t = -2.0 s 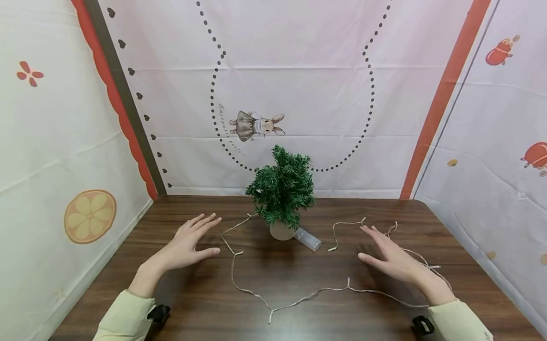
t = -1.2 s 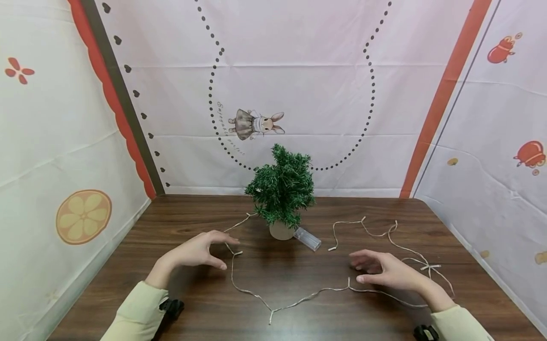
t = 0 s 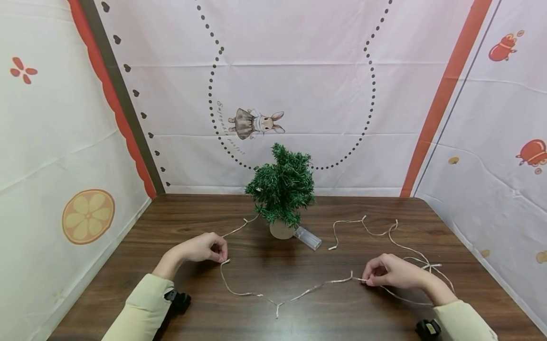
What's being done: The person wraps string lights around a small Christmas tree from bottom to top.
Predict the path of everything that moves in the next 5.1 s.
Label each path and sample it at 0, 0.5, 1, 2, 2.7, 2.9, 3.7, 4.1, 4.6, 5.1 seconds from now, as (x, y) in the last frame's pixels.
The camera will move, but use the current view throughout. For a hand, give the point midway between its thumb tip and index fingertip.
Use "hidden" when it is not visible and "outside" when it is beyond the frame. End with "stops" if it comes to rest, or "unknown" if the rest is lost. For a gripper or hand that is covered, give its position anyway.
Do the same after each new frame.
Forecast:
white string lights: (325, 283) (329, 266) (334, 250) (335, 231) (325, 207) (328, 207) (336, 227) (339, 227) stops
left hand: (219, 262) (214, 266) (212, 261) (208, 224) (212, 192) (216, 188) (241, 181) (248, 183) (254, 186) (249, 182)
right hand: (364, 285) (379, 264) (387, 251) (426, 235) (442, 226) (446, 223) (441, 206) (437, 202) stops

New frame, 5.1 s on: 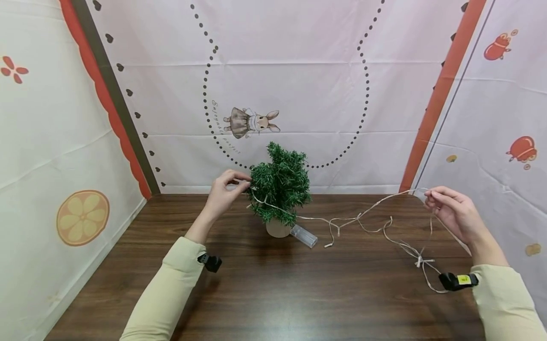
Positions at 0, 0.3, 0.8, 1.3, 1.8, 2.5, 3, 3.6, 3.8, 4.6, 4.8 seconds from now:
white string lights: (337, 225) (337, 226) (336, 227) (346, 220) (358, 215) (345, 203) (340, 211) (339, 209) (334, 197) (308, 193) (306, 192)
left hand: (245, 181) (254, 186) (319, 200) (362, 185) (378, 187) (365, 180) (347, 164) (330, 140) (323, 132) (301, 123) (297, 124)
right hand: (430, 196) (428, 194) (421, 189) (411, 188) (400, 186) (397, 190) (417, 197) (432, 200) (433, 199) (405, 182) (400, 181)

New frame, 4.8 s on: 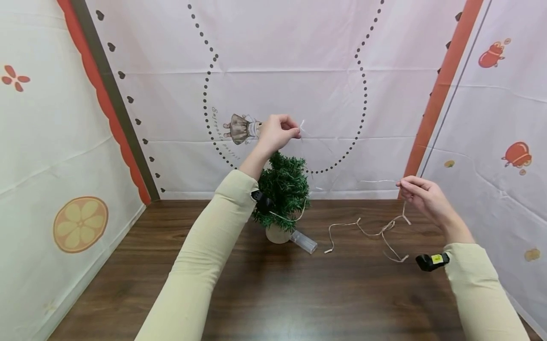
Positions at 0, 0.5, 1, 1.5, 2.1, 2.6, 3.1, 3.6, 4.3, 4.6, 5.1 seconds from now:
white string lights: (306, 197) (309, 186) (302, 208) (301, 210) (301, 210) (300, 210) (296, 211) (298, 210) (305, 185) (308, 196) (311, 209)
left hand: (296, 130) (278, 134) (266, 140) (254, 147) (247, 151) (240, 153) (239, 152) (233, 156) (229, 177) (229, 181) (235, 187)
right hand: (399, 185) (392, 175) (383, 161) (369, 153) (359, 153) (357, 158) (357, 148) (354, 159) (355, 195) (358, 207) (360, 215)

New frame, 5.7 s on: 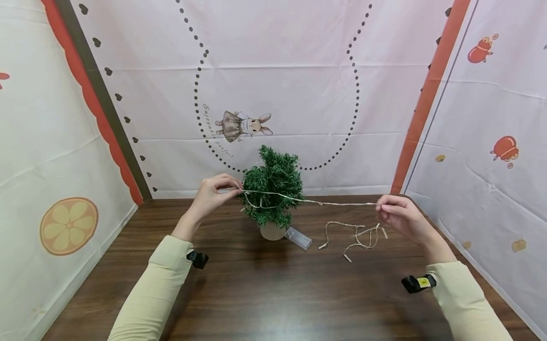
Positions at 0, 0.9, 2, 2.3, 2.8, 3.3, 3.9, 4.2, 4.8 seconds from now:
white string lights: (318, 202) (318, 201) (322, 205) (321, 207) (337, 207) (328, 211) (317, 186) (309, 182) (302, 187)
left hand: (237, 192) (237, 192) (294, 194) (329, 190) (356, 189) (358, 189) (328, 151) (315, 141) (299, 133)
right hand: (379, 210) (411, 210) (401, 191) (394, 188) (382, 188) (378, 190) (401, 190) (405, 190) (409, 180)

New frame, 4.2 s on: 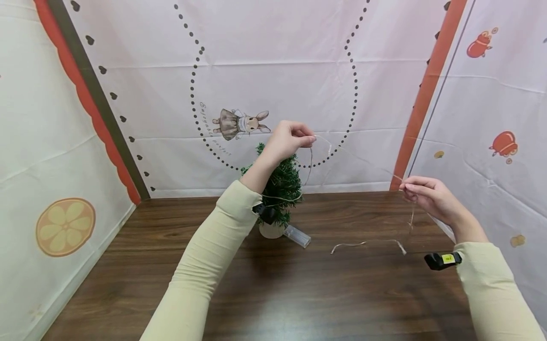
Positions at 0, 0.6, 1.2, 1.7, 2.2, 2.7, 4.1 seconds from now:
left hand: (313, 139) (297, 131) (281, 129) (269, 133) (261, 135) (257, 137) (233, 147)
right hand: (404, 188) (408, 178) (388, 166) (368, 152) (350, 141) (338, 138) (326, 144)

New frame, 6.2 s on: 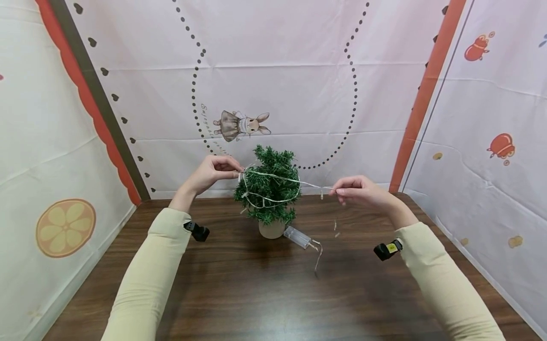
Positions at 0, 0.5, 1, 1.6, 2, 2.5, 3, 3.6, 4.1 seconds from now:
white string lights: (301, 182) (302, 182) (306, 183) (317, 186) (325, 188) (326, 194) (325, 182) (319, 163) (307, 155)
left hand: (235, 173) (239, 174) (246, 154) (307, 168) (334, 173) (343, 180) (325, 163) (311, 148) (300, 138)
right hand: (331, 194) (353, 191) (351, 184) (349, 181) (348, 181) (348, 182) (365, 184) (398, 188) (417, 189)

